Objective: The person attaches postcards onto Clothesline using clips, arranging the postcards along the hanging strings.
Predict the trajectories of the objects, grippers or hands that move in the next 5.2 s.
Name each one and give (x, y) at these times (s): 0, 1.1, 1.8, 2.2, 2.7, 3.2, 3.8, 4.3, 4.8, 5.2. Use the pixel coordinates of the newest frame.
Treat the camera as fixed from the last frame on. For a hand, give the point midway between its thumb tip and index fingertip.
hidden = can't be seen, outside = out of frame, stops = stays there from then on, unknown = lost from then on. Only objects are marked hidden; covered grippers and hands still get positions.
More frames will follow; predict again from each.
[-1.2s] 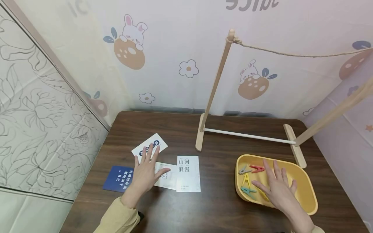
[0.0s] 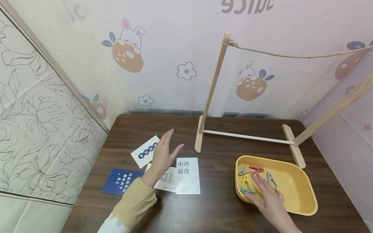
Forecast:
wooden clothesline rack with string: (248, 137) (248, 137) (248, 137) (248, 136) (248, 137) (245, 136) (237, 134) (230, 133) (224, 132) (219, 132)
yellow plastic basket: (276, 184) (276, 184) (276, 184) (276, 185) (274, 184) (270, 181) (264, 177) (259, 175) (255, 174) (251, 173)
left hand: (183, 138) (208, 103) (218, 93) (219, 87) (218, 88) (215, 88) (204, 87) (195, 87) (186, 87) (179, 87)
right hand: (255, 186) (252, 197) (249, 199) (249, 198) (248, 198) (244, 195) (238, 192) (235, 191) (230, 189) (226, 189)

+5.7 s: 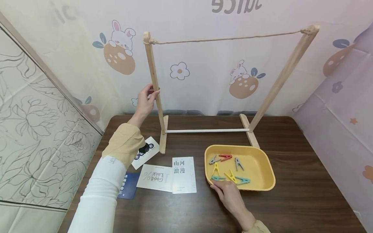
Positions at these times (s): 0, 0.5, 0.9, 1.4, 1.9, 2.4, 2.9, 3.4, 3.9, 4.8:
right hand: (217, 185) (212, 184) (211, 184) (211, 183) (216, 175) (218, 167) (219, 164) (220, 162) stops

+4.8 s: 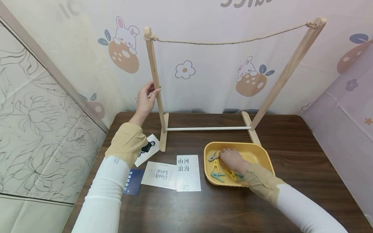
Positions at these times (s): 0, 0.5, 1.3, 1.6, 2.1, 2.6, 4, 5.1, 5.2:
red clothespin: hidden hidden (224, 156) (225, 157) (229, 158) (230, 158) (230, 162) stops
left hand: (164, 85) (165, 84) (161, 89) (160, 99) (168, 123) (176, 141) (187, 169) stops
right hand: (229, 160) (231, 162) (230, 166) (230, 165) (230, 162) (232, 160) (239, 163) stops

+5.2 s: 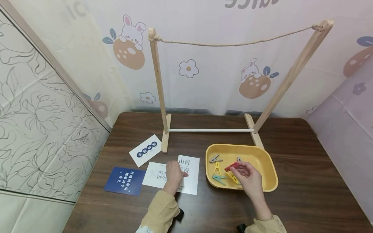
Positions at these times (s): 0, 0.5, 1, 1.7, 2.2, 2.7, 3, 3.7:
red clothespin: (232, 166) (233, 165) (237, 155) (233, 139) (229, 131) (222, 120) (219, 114) (209, 99)
white postcard with black Chinese characters: (188, 175) (186, 175) (185, 175) (185, 172) (185, 164) (186, 152) (184, 144) (183, 132)
left hand: (188, 172) (185, 171) (184, 170) (185, 167) (182, 160) (182, 150) (181, 142) (178, 129)
right hand: (241, 168) (242, 166) (246, 157) (241, 141) (237, 133) (229, 123) (226, 117) (215, 99)

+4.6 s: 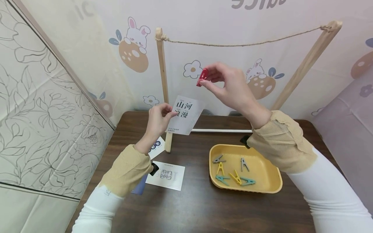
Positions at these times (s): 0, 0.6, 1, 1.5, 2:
red clothespin: (202, 77) (197, 68) (193, 62) (187, 55) (187, 45)
white postcard with black Chinese characters: (186, 115) (182, 107) (182, 104) (183, 99) (182, 92)
left hand: (181, 112) (180, 104) (178, 100) (178, 95) (178, 88)
right hand: (208, 77) (202, 67) (198, 61) (192, 53) (192, 43)

